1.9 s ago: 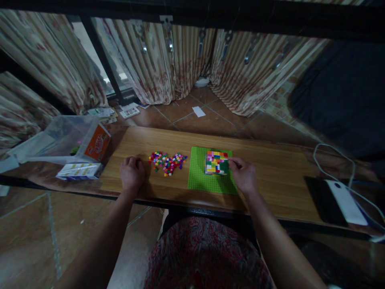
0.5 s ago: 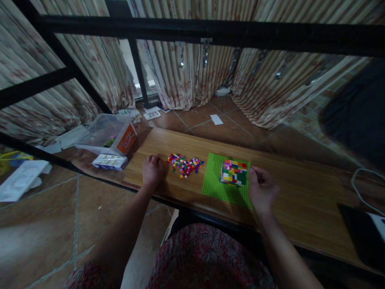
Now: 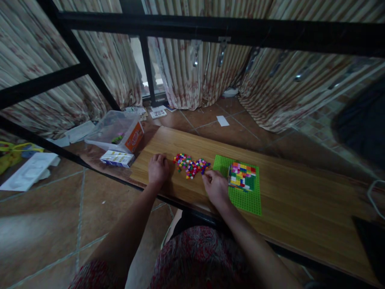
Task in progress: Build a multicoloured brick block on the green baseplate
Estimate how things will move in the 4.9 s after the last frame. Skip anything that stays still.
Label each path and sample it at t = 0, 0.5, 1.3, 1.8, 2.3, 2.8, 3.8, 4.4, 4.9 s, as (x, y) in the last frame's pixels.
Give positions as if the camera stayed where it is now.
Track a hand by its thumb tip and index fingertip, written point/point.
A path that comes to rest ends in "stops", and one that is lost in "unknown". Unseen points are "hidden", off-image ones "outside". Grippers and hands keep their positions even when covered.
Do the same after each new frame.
small pink brick: (203, 173) (203, 173) (233, 170) (232, 170) (234, 168) (234, 167) hidden hidden (235, 165)
small violet brick: hidden hidden hidden hidden hidden hidden (208, 164) (220, 171) (237, 171)
right hand: (205, 176)/(204, 176) (204, 176)/(202, 178) (237, 174)/(230, 172) (236, 173)/(232, 173) (236, 174)/(231, 177) (236, 172)/(231, 176) (213, 165)/(207, 166) (224, 174)/(217, 173) (240, 175)/(234, 172)

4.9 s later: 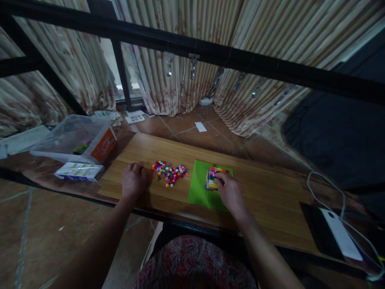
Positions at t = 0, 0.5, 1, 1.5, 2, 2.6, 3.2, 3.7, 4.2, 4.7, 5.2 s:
small magenta brick: hidden hidden hidden hidden hidden (183, 177) (182, 176) (217, 181) (215, 175) (217, 174) (212, 173)
right hand: (217, 178)/(212, 177) (216, 178)/(212, 181) (221, 174)/(220, 173) (215, 173)/(218, 170) (218, 173)/(219, 170) (184, 180)/(182, 180) (184, 179)/(181, 180) (219, 181)/(216, 180) (217, 178)/(214, 174) (220, 176)/(220, 174) (218, 174)/(223, 173)

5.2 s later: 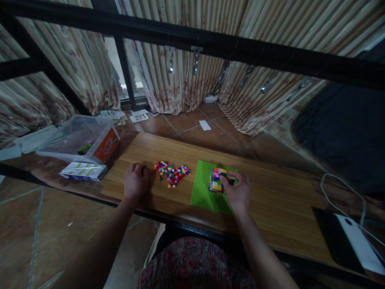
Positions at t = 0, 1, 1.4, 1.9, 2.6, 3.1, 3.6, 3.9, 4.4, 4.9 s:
small dark purple brick: hidden hidden (188, 173) (184, 179) (226, 183) (217, 179) stops
right hand: (223, 175)/(228, 174) (196, 181)/(192, 179) (190, 175)/(186, 173) (185, 179)/(185, 181) (228, 185)/(227, 184) (218, 182)/(217, 183) (215, 181)/(215, 182) (216, 182)/(214, 181) (218, 185)/(214, 180) (218, 187)/(214, 180)

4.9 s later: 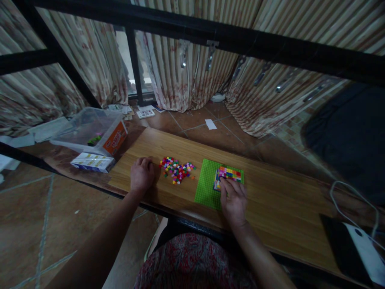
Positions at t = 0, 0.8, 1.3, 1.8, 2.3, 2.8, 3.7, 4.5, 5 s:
small purple brick: hidden hidden (191, 174) (190, 175) (227, 182) (224, 178) stops
right hand: (223, 186)/(219, 179) (220, 191)/(215, 184) (195, 175)/(190, 176) (191, 177)/(188, 177) (229, 185)/(225, 182) (225, 180)/(222, 180) (227, 178)/(223, 178) (229, 177)/(226, 180) (191, 186)/(187, 186)

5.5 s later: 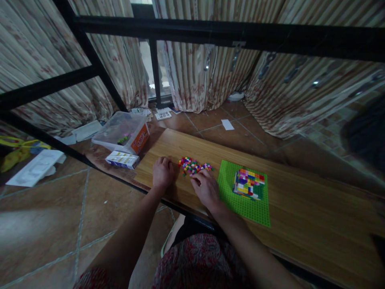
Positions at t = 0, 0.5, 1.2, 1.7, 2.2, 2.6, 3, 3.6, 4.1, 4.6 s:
small pale pink brick: hidden hidden (212, 182) (210, 178) (210, 179) (211, 180) (241, 187) (249, 178) (249, 180) (247, 181)
right hand: (193, 179)/(191, 179) (192, 176)/(188, 175) (214, 184)/(210, 182) (212, 182)/(208, 179) (213, 181)/(207, 178) (213, 181)/(209, 181) (248, 192)/(242, 189) (251, 183)/(244, 182) (251, 183)/(243, 183) (250, 184)/(243, 186)

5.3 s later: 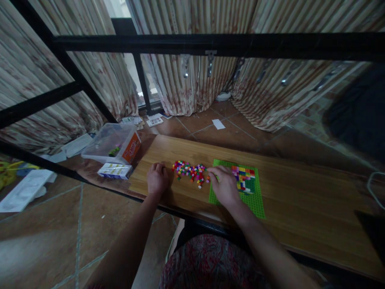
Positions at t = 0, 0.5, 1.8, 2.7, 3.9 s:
small bright purple brick: hidden (196, 168) (227, 179) (201, 192) (203, 181)
right hand: (210, 173)/(205, 173) (198, 168)/(195, 169) (228, 181)/(225, 174) (203, 196)/(201, 192) (203, 182)/(201, 182)

